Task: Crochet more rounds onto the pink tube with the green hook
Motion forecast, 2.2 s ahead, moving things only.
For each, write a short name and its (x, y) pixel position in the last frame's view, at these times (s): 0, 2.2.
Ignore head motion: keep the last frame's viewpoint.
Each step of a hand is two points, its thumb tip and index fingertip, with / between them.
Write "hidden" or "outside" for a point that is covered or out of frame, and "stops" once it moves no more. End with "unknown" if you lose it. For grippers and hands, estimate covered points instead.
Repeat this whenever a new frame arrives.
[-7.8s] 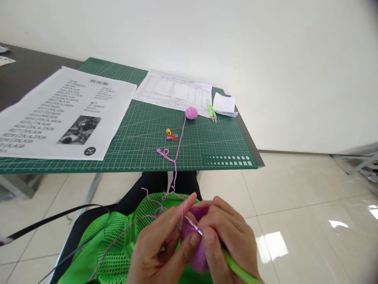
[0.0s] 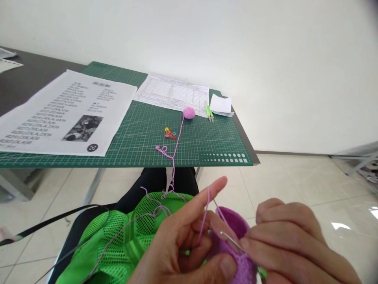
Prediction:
pink crocheted tube: (235, 248) (215, 237)
left hand: (241, 255)/(226, 183) (224, 225)/(206, 179)

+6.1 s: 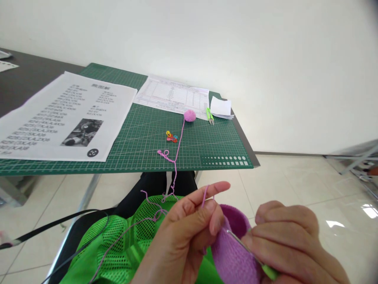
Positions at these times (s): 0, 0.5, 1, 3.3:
pink crocheted tube: (234, 248) (251, 237) (246, 240) (237, 247)
green-handled crochet hook: (269, 271) (331, 255) (339, 266) (273, 262)
right hand: (270, 275)/(248, 252) (287, 215)/(260, 237) (262, 204)/(260, 239) (263, 268)/(245, 247)

